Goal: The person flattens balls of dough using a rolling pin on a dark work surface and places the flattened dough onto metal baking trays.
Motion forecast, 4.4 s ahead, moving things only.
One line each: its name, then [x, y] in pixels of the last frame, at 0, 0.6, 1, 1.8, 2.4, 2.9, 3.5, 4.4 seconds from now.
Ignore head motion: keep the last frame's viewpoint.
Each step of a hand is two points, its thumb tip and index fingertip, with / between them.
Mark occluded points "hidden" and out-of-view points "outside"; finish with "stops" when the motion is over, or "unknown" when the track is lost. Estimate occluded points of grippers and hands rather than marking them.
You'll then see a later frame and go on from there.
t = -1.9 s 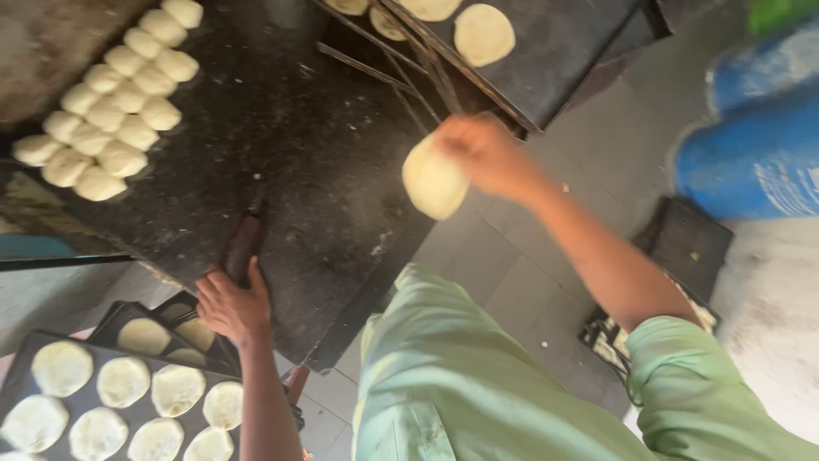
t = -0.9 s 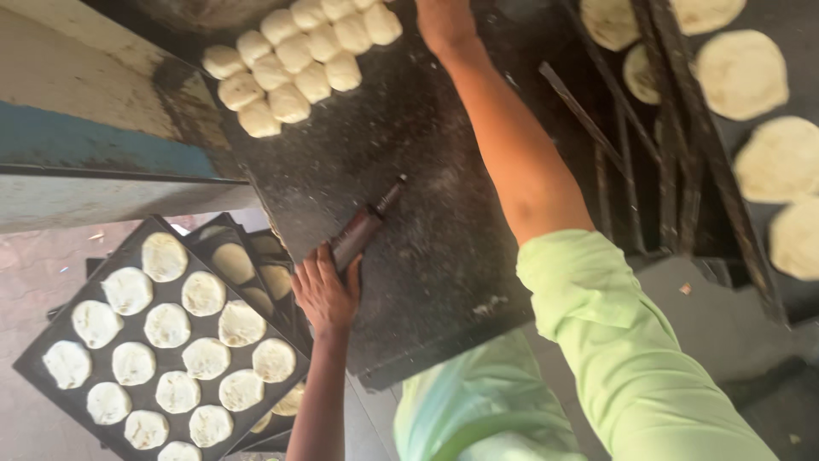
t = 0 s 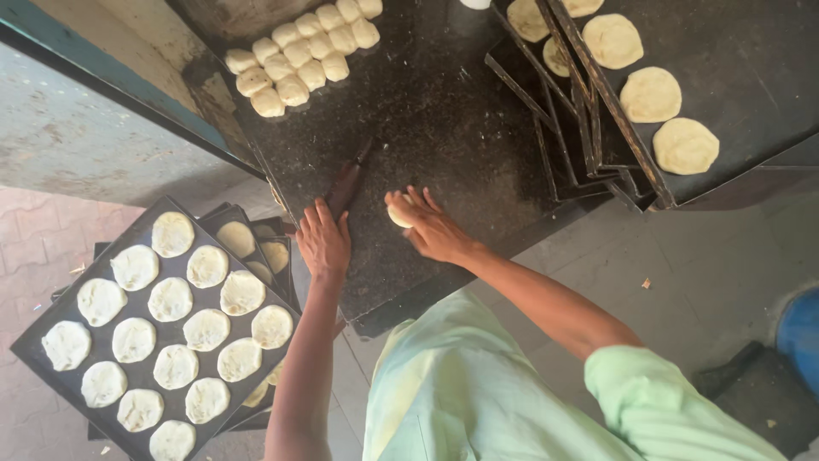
dark wooden rolling pin: [343, 190] [380, 203] [374, 227] [347, 189] [340, 193] [333, 197] [361, 193] [342, 198]
pale dough piece: [402, 211] [396, 206] outside outside outside outside hidden hidden
pale dough piece: [369, 5] [369, 5] [369, 5] [369, 5] outside [399, 182] [406, 214] [404, 223]
left hand: [344, 211]/[316, 195] [382, 207]/[354, 188] [369, 235]/[352, 212] [348, 207]/[320, 193] [341, 211]/[311, 196] [337, 214]/[308, 203] [370, 213]/[340, 199] [343, 211]/[313, 200]
right hand: [402, 227]/[390, 191] [408, 163]/[405, 158] [412, 194]/[417, 176] outside [376, 2]/outside [408, 191]/[398, 167] [400, 222]/[396, 202] [405, 204]/[406, 197]

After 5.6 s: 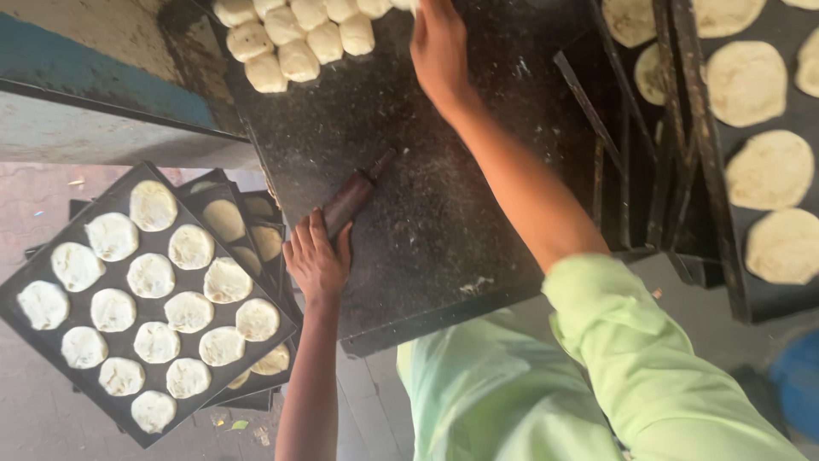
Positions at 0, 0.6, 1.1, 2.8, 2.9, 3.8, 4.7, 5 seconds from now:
dark wooden rolling pin: [346, 204] [341, 208] [398, 232] [352, 211] [346, 216] [340, 205] [397, 223] [376, 235]
pale dough piece: hidden [405, 230] [420, 231] outside stops
pale dough piece: hidden hidden hidden hidden hidden [425, 175] [407, 251] [422, 246]
left hand: [346, 224]/[314, 207] [344, 229]/[311, 212] [396, 242]/[367, 217] [353, 229]/[320, 216] [347, 230]/[314, 216] [340, 229]/[305, 211] [401, 225]/[369, 194] [371, 251]/[342, 231]

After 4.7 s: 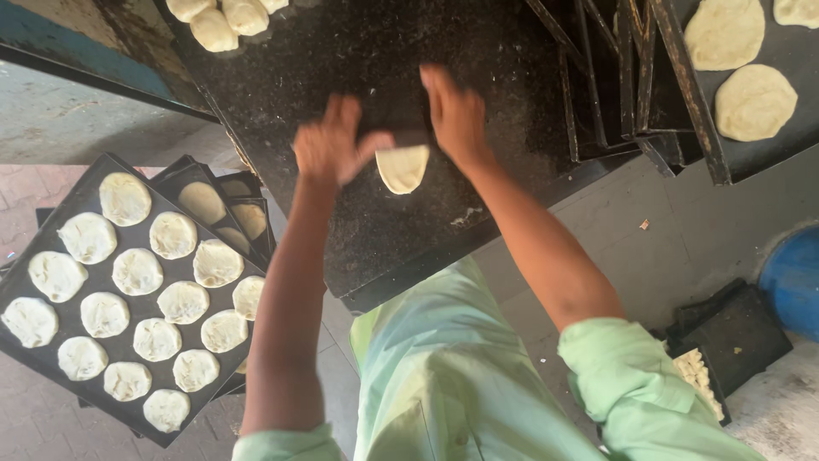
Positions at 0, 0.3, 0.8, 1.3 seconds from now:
dark wooden rolling pin: [388, 140] [367, 154] [354, 131] [337, 141]
pale dough piece: [402, 166] [417, 162] [806, 75] outside
left hand: [392, 138]/[354, 114] [365, 172]/[331, 154] [358, 146]/[321, 137] [342, 160]/[304, 150]
right hand: [430, 87]/[427, 75] [428, 130]/[442, 114] outside [526, 88]/[516, 88]

